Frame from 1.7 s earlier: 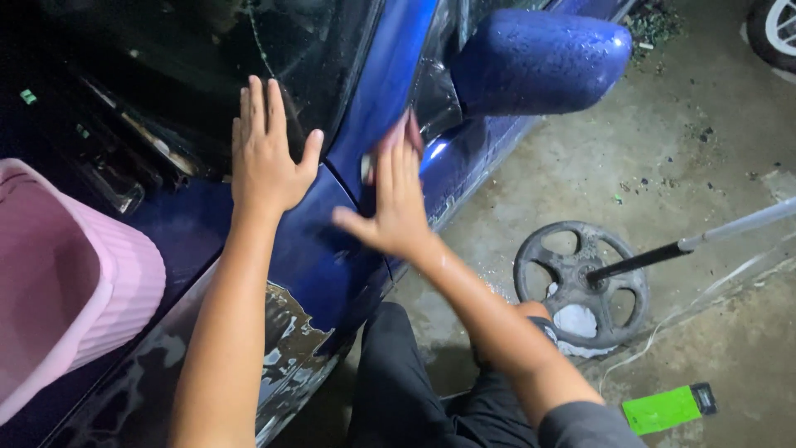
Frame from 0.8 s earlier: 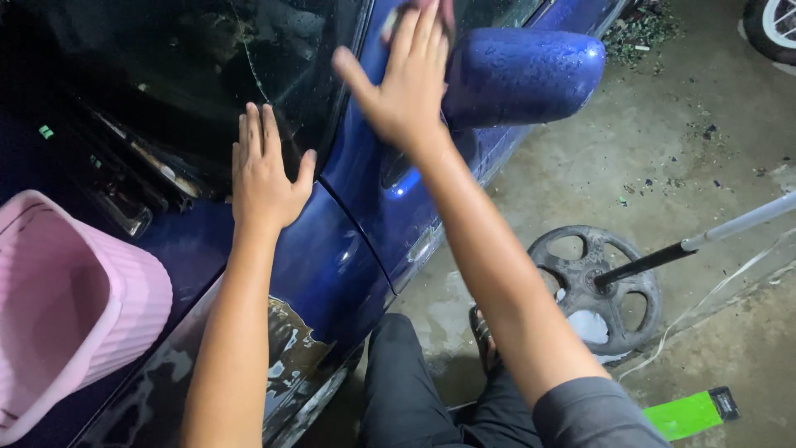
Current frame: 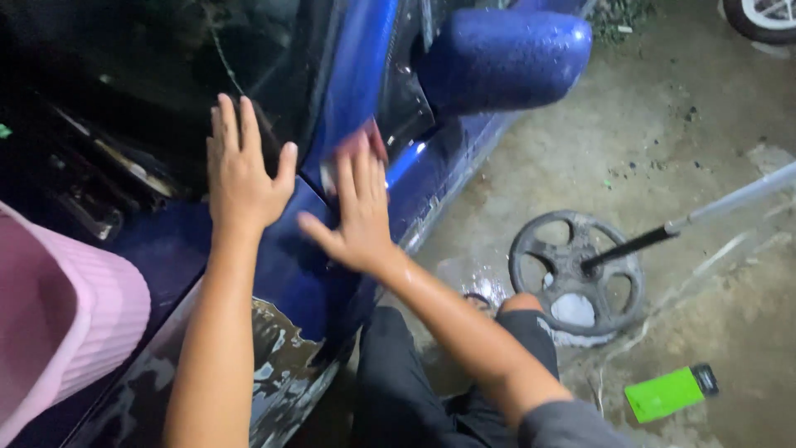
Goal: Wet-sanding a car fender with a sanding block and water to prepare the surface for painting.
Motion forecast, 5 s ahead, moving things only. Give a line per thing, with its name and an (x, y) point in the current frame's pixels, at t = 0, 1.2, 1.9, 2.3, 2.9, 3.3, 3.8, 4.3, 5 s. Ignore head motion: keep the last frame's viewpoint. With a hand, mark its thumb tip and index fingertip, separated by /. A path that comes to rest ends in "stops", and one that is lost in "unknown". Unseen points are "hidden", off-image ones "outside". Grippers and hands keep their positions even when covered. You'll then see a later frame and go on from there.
folded red and grey sandpaper pad: (354, 154) (395, 100) (402, 155) (389, 50) (420, 8) outside (413, 143) (427, 142) (418, 153)
right hand: (297, 224)/(339, 152) (332, 139)/(385, 85) (355, 179)/(404, 134) (327, 81)/(391, 31) outside outside (351, 186)/(404, 132) (389, 158)/(405, 147) (389, 171)/(405, 145)

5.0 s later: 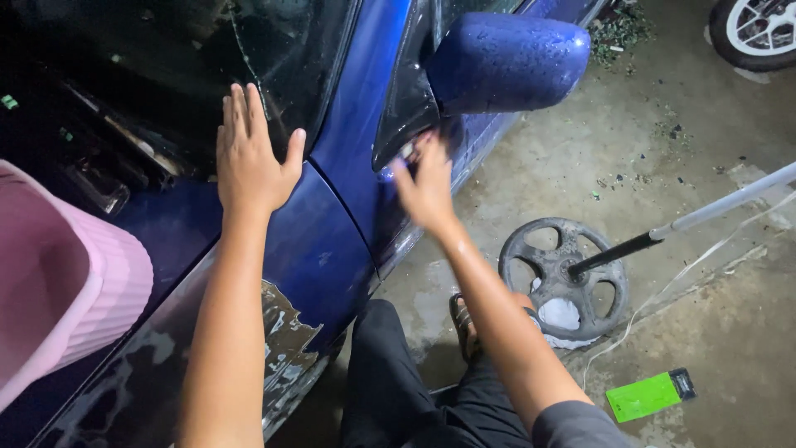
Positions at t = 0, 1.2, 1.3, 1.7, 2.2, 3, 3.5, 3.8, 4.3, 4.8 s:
folded red and grey sandpaper pad: (423, 146) (426, 151) (436, 150) (471, 122) (447, 136) (424, 155) (423, 158) (376, 171) (425, 271) (434, 276)
left hand: (298, 131)/(248, 86) (293, 129)/(244, 84) (294, 130)/(246, 87) (295, 129)/(244, 86) (297, 128)/(249, 85) (298, 128)/(246, 87) (296, 128)/(240, 86) (293, 128)/(239, 86) (382, 218)/(380, 185) (434, 281)/(431, 275)
right hand: (395, 161)/(410, 138) (404, 168)/(412, 153) (420, 159)/(425, 141) (457, 144)/(450, 147) (436, 166)/(428, 136) (413, 182)/(398, 151) (408, 191)/(400, 179) (381, 164)/(373, 140) (441, 268)/(439, 256) (438, 272)/(441, 254)

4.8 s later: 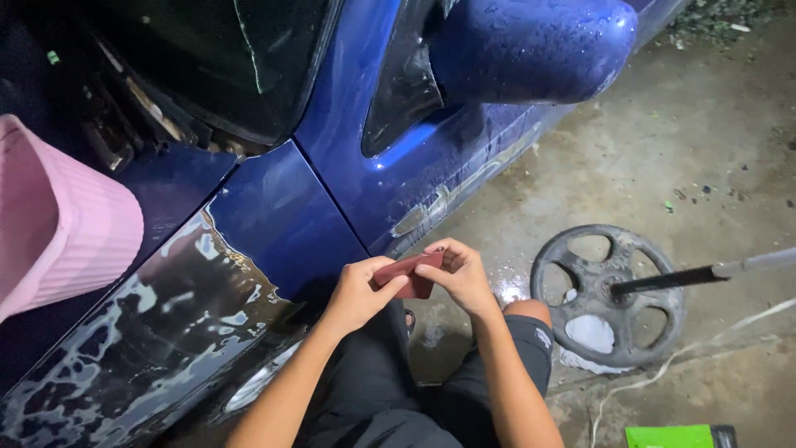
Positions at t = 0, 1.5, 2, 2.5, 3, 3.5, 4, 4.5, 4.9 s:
folded red and grey sandpaper pad: (409, 274) (459, 120) (459, 124) (361, 209) (367, 179) (332, 128) (318, 1) (343, 52) (303, 144)
left hand: (406, 280)/(405, 272) (469, 180)/(474, 126) (465, 181)/(476, 144) (373, 244)/(384, 215) (386, 218)/(390, 186) (367, 165)/(368, 125) (366, 57)/(361, 2) (374, 103)/(383, 57) (333, 184)/(336, 143)
right hand: (414, 271)/(423, 252) (474, 262)/(463, 266) (470, 263)/(461, 268) (456, 267)/(450, 272) (451, 269)/(446, 277) (439, 274)/(438, 284) (437, 275)/(436, 285) (431, 277)/(430, 290) (433, 283)/(433, 298)

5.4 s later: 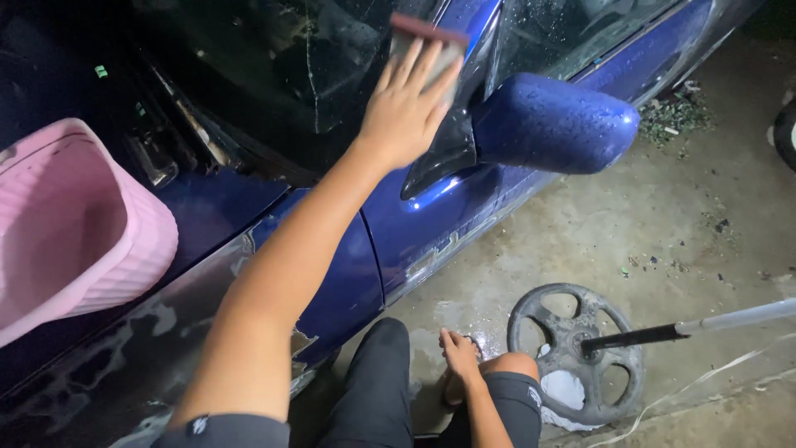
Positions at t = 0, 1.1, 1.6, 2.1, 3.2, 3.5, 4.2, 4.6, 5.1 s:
folded red and grey sandpaper pad: (425, 50) (361, 183) (417, 84) (418, 85) (376, 156) (426, 73) (440, 80) (375, 179) (375, 172)
left hand: (447, 101)/(460, 59) (391, 209)/(380, 197) (433, 128)/(446, 87) (440, 113)/(450, 76) (396, 174)/(399, 145) (444, 88)/(449, 53) (450, 108)/(458, 72) (388, 205)/(400, 182) (388, 201)/(401, 178)
right hand: (442, 328)/(438, 345) (427, 333)/(424, 345) (432, 325)/(427, 344) (425, 323)/(421, 342) (425, 330)/(421, 342) (429, 328)/(425, 343) (425, 328)/(421, 339) stops

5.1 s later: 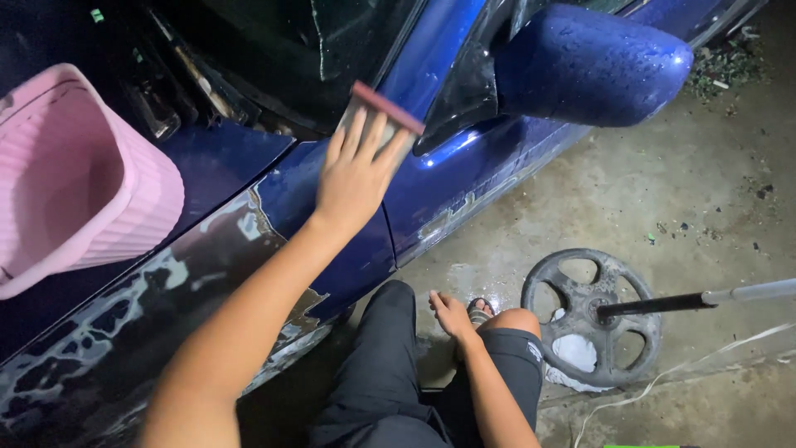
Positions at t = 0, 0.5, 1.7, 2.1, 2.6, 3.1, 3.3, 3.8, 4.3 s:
folded red and grey sandpaper pad: (381, 123) (438, 19) (438, 37) (420, 74) (425, 57) (408, 93) (419, 50) (429, 18) (429, 30)
left hand: (394, 156)/(408, 129) (444, 66)/(464, 28) (62, 144)/(87, 162) (73, 141)/(75, 160) outside (334, 42)/(335, 38) (321, 115)/(319, 82) (320, 108)/(316, 61) (335, 119)/(317, 61)
right hand: (431, 291)/(428, 304) (446, 275)/(435, 287) (369, 82)/(414, 32) (357, 131)/(391, 74) (357, 108)/(398, 47) (342, 157)/(380, 91) (368, 112)/(394, 51) (385, 58)/outside (383, 74)/(411, 15)

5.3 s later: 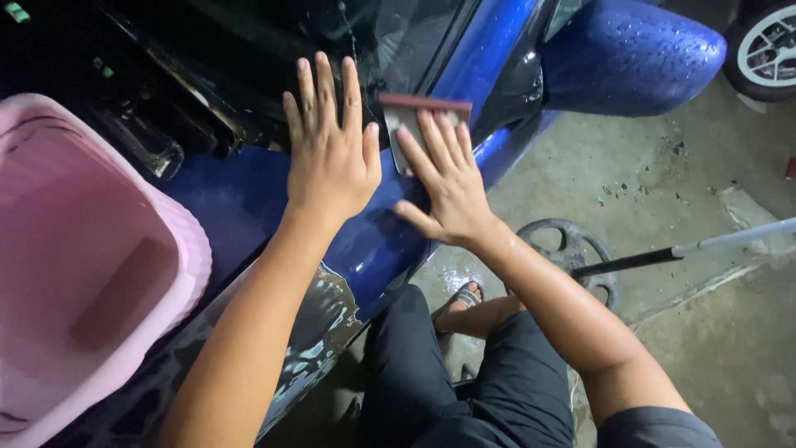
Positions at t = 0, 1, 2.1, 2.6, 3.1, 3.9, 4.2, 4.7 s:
folded red and grey sandpaper pad: (424, 128) (502, 10) (501, 3) (427, 119) (473, 36) (475, 77) (438, 158) (458, 110)
left hand: (374, 126)/(348, 60) (373, 124)/(344, 60) (370, 121)/(332, 59) (365, 120)/(327, 54) (362, 117)/(321, 57) (370, 118)/(330, 56) (374, 122)/(338, 58) (414, 154)/(394, 85)
right hand: (394, 208)/(402, 133) (479, 53)/(476, 6) (485, 44)/(472, 14) (422, 162)/(407, 132) (463, 76)/(449, 51) (457, 112)/(462, 78) (428, 186)/(430, 160) (450, 144)/(450, 110)

